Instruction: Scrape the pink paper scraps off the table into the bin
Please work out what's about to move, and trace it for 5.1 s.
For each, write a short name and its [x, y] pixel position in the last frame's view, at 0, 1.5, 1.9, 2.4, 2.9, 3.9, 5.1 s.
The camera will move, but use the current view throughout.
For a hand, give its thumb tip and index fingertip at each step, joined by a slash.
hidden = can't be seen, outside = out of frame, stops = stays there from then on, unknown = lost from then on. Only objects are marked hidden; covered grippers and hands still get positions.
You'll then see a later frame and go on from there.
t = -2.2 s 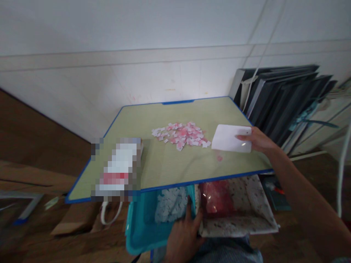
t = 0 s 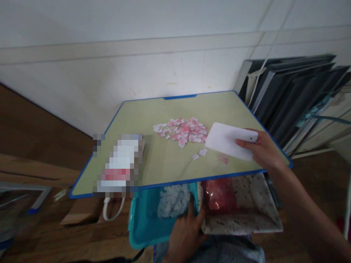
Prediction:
white plastic scraper: [231, 141] [216, 164] [230, 157] [233, 156] [215, 162] [221, 163] [233, 124]
right hand: [234, 143]/[233, 137] [220, 168]/[216, 162] [235, 161]/[234, 152] [235, 162]/[234, 153] [219, 168]/[214, 160] [227, 168]/[224, 160] [236, 126]/[236, 124]

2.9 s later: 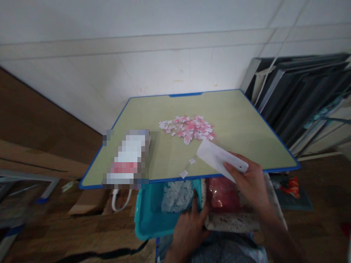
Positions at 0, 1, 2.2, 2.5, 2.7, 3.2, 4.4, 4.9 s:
white plastic scraper: [221, 159] [227, 160] [239, 122] [231, 119] [239, 125] [237, 135] [237, 132] [243, 130]
right hand: [225, 165]/[220, 157] [233, 165]/[231, 157] [243, 124]/[242, 122] [236, 122]/[234, 120] [243, 127]/[241, 125] [242, 138]/[238, 136] [241, 134]/[238, 133] [247, 133]/[244, 132]

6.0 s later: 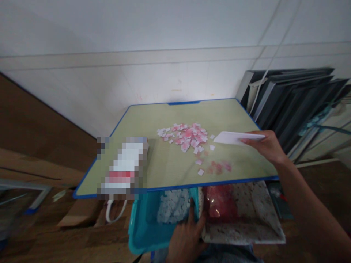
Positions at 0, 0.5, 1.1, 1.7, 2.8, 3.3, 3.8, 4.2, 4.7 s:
white plastic scraper: [237, 137] [236, 138] [230, 141] [239, 136] [231, 142] [219, 131] [228, 134] [228, 133] [231, 136]
right hand: [242, 141]/[240, 139] [239, 141]/[237, 140] [234, 143]/[231, 142] [242, 141]/[240, 138] [232, 143]/[227, 142] [221, 134]/[218, 133] [232, 137]/[228, 136] [232, 137]/[229, 135] [235, 139]/[233, 138]

